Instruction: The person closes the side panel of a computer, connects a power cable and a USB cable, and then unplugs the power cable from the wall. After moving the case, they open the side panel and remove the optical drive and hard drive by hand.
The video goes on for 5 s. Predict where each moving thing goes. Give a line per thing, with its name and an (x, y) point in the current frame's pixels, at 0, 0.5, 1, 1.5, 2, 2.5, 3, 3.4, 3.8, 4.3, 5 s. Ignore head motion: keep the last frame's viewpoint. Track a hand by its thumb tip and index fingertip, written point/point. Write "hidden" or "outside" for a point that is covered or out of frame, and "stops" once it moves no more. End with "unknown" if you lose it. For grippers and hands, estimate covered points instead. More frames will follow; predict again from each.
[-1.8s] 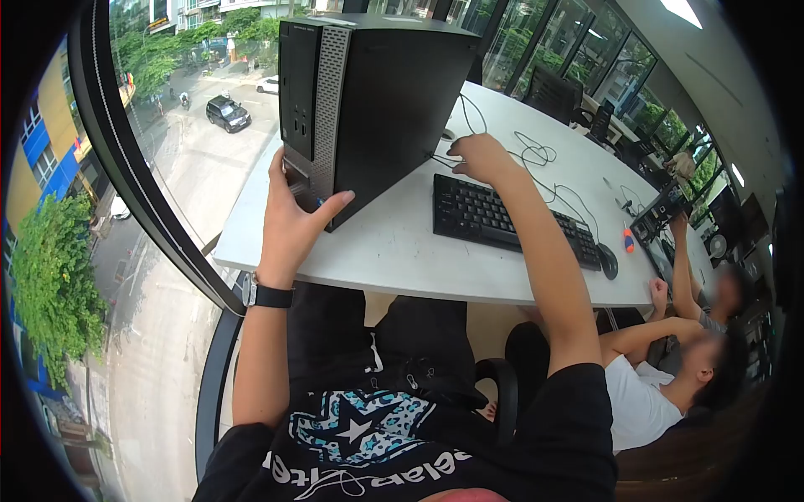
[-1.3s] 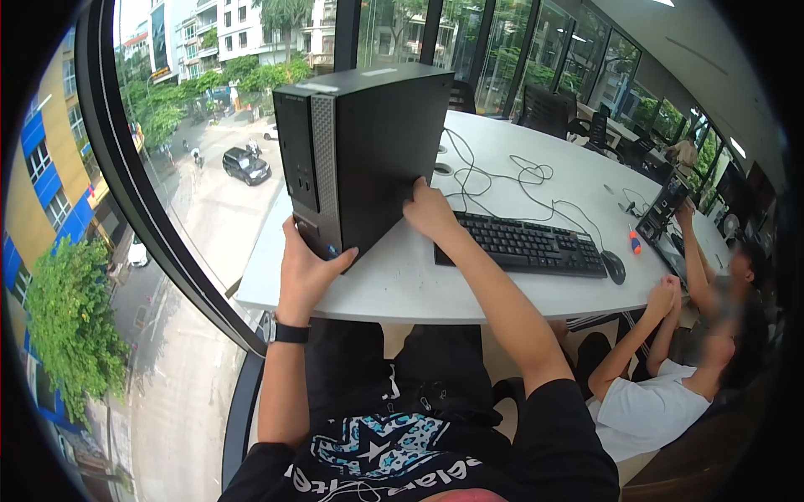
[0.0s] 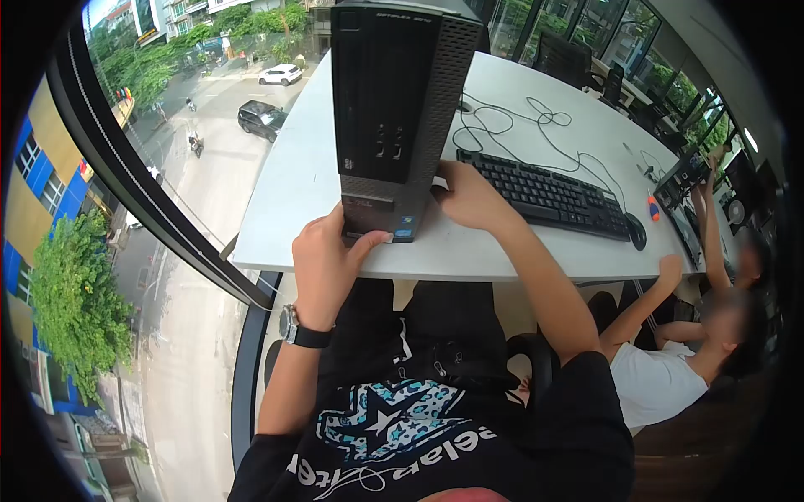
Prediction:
black desktop computer case: (396, 119) (426, 121) (427, 115) (409, 172) stops
left hand: (386, 237)/(352, 225) (406, 237)/(367, 197) (411, 232)/(371, 195) (381, 243)/(358, 209) (398, 260)/(376, 232) (530, 267)/(524, 214) (490, 300)/(503, 257) (316, 209)/(307, 202) (301, 208)/(301, 205) (300, 216)/(299, 211) (299, 217)/(295, 211)
right hand: (440, 190)/(422, 168) (446, 186)/(427, 162) (439, 189)/(428, 156) (576, 183)/(585, 168) (593, 214)/(601, 196) stops

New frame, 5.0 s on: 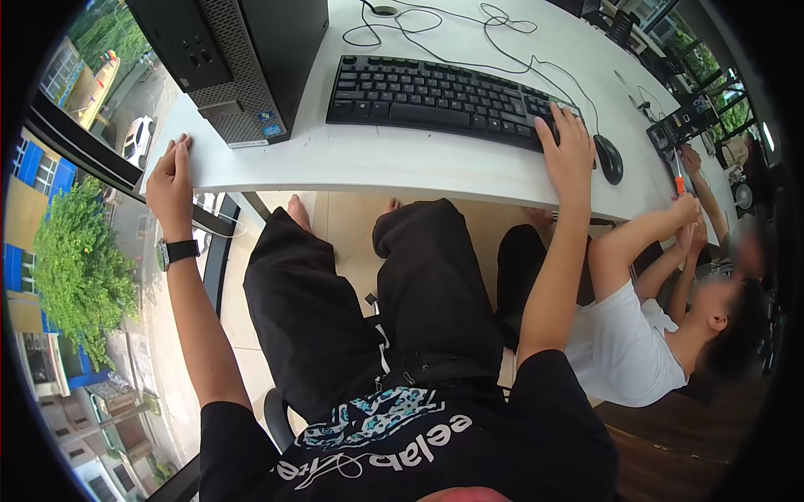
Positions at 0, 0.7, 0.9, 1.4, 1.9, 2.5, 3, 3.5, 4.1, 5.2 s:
thick black power cable: outside outside outside outside (376, 190) (363, 196) (369, 191) (364, 187) outside outside
left hand: (181, 144)/(186, 138) (181, 155)/(186, 145) (177, 220)/(181, 192) (383, 261)/(380, 266) (369, 252)/(368, 257) (374, 251)/(374, 255) (378, 251)/(378, 254) (380, 253)/(380, 256) (386, 261)/(383, 259) (314, 274)/(297, 272)
right hand: (537, 122)/(555, 104) (537, 121)/(554, 103) (548, 121)/(562, 106) (376, 174)/(379, 173) (401, 68)/(412, 80) (420, 60)/(414, 73) (418, 52)/(412, 66) (424, 44)/(414, 60) (379, 241)/(395, 231) (385, 234)/(389, 223)

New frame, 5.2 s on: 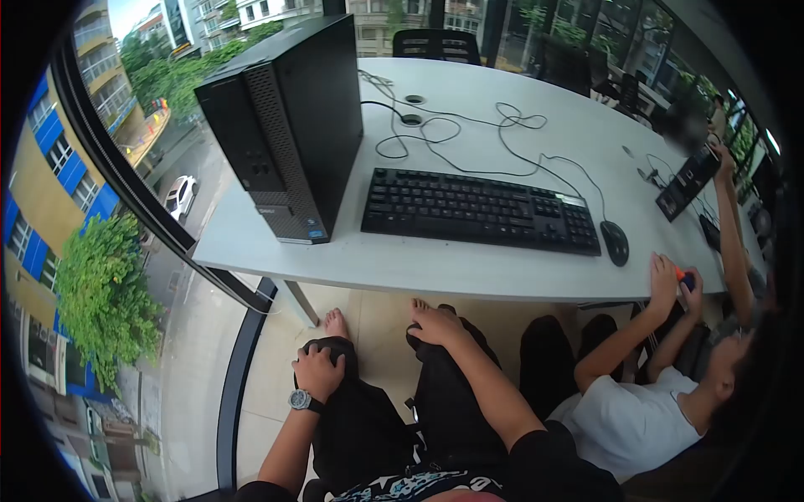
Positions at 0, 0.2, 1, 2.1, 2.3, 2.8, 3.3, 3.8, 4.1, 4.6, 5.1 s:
left hand: (343, 358)/(327, 354) (345, 327)/(332, 323) (327, 309)/(321, 306) (302, 315)/(296, 314) (302, 315)/(296, 314) (297, 325)/(292, 324) (285, 352)/(280, 351) (298, 352)/(285, 346) (358, 324)/(352, 317) (377, 335)/(370, 329) (392, 339)/(388, 339)
right hand: (410, 328)/(415, 318) (434, 300)/(437, 296) (464, 309)/(466, 308) (447, 305)/(451, 307) (447, 305)/(451, 306) (440, 311)/(444, 311) (427, 321)/(434, 322) (429, 322)/(435, 320) (430, 322)/(437, 320) (429, 316)/(438, 313) (440, 243)/(444, 249)

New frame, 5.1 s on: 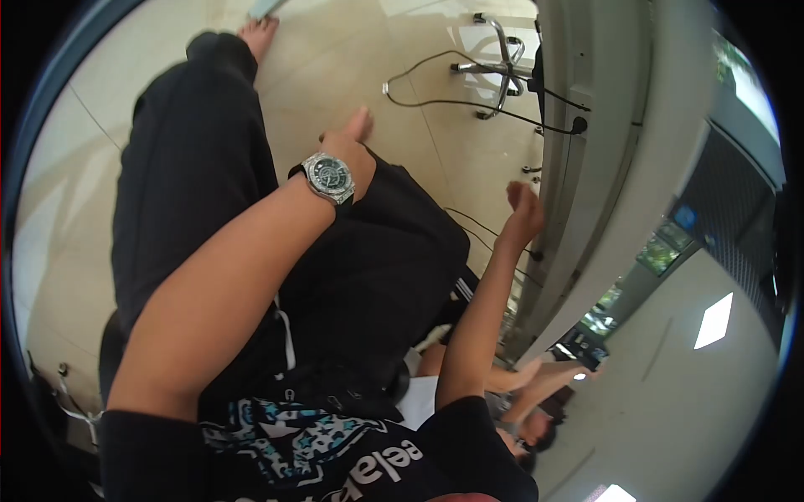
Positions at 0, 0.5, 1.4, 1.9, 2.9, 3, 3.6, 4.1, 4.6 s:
thick black power cable: (386, 89) (381, 86) (377, 81) (384, 120) hidden hidden (700, 143) stops
left hand: (362, 182)/(352, 171) (367, 199)/(365, 189) (370, 189)/(366, 183) (385, 192)/(382, 184) (439, 168)/(446, 148) (445, 214)/(470, 187) unknown
right hand: (528, 185)/(515, 184) (591, 134)/(575, 127) (584, 137)/(571, 136) (567, 111)/(559, 122) (492, 211)/(492, 211) (475, 218)/(476, 215) (633, 498)/(657, 478) unknown

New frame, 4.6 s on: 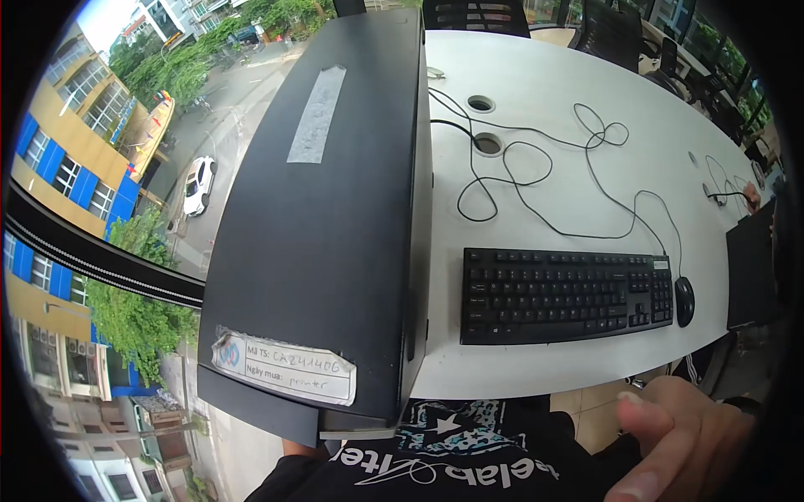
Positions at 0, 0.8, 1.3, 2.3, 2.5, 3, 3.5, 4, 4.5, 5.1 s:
black desktop computer case: (320, 238) (320, 238) (320, 238) (345, 196) (337, 194) (333, 181) (341, 144) (360, 133) (337, 143) (334, 134)
left hand: (312, 331)/(304, 313) (312, 349)/(294, 323) (309, 357)/(284, 328) (401, 394)/(256, 355) (394, 395)/(252, 351) (232, 318)/(208, 262) (207, 220)/(220, 178) (225, 164)/(252, 139) (208, 172)/(232, 146) (243, 173)/(268, 161)
right hand: (720, 416)/(658, 393) (683, 411)/(617, 422) (698, 414)/(635, 422) (408, 68)/(370, 96) (415, 77)/(379, 104) (462, 92)/(422, 96) (479, 125)/(440, 123) (483, 154)/(456, 141) (472, 165)/(462, 150) (527, 170)/(518, 165)

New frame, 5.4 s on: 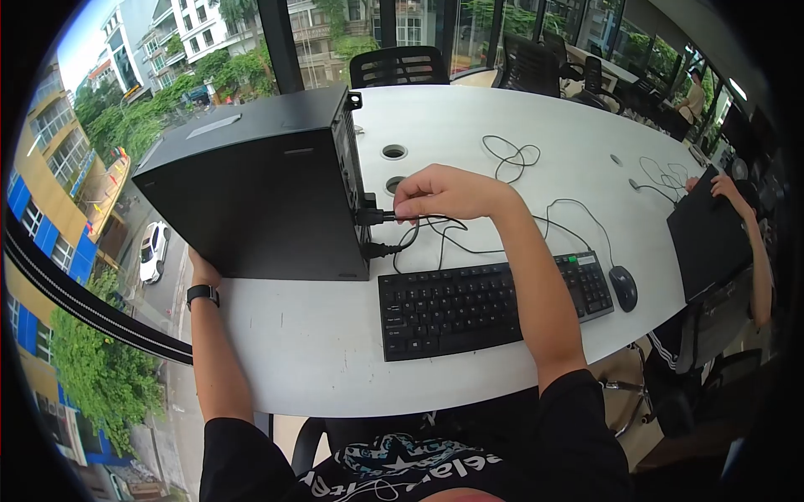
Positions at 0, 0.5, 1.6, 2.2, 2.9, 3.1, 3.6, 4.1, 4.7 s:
black desktop computer case: (261, 195) (261, 197) (258, 192) (248, 192) (257, 188) (262, 196) (248, 205) stops
thick black power cable: (410, 242) (410, 242) (410, 242) (410, 242) (410, 242) (410, 242) (414, 210) (410, 206) (405, 200)
black mouse USB cable: (452, 238) (452, 238) (454, 241) (450, 234) (453, 219) stops
left hand: (191, 230)/(212, 221) (189, 236)/(209, 227) (189, 231)/(207, 222) (182, 239)/(199, 231) (167, 223)/(181, 209) (105, 209)/(118, 184) (338, 116)/(349, 106) (331, 117)/(337, 113) (334, 122)/(329, 130)
right hand: (398, 215)/(402, 221) (478, 123)/(480, 122) (412, 206)/(414, 197) (562, 244)/(562, 239) (562, 216)/(563, 214) (488, 217)/(491, 212) (376, 264)/(391, 253) (374, 259)/(392, 251) (383, 257)/(389, 245)

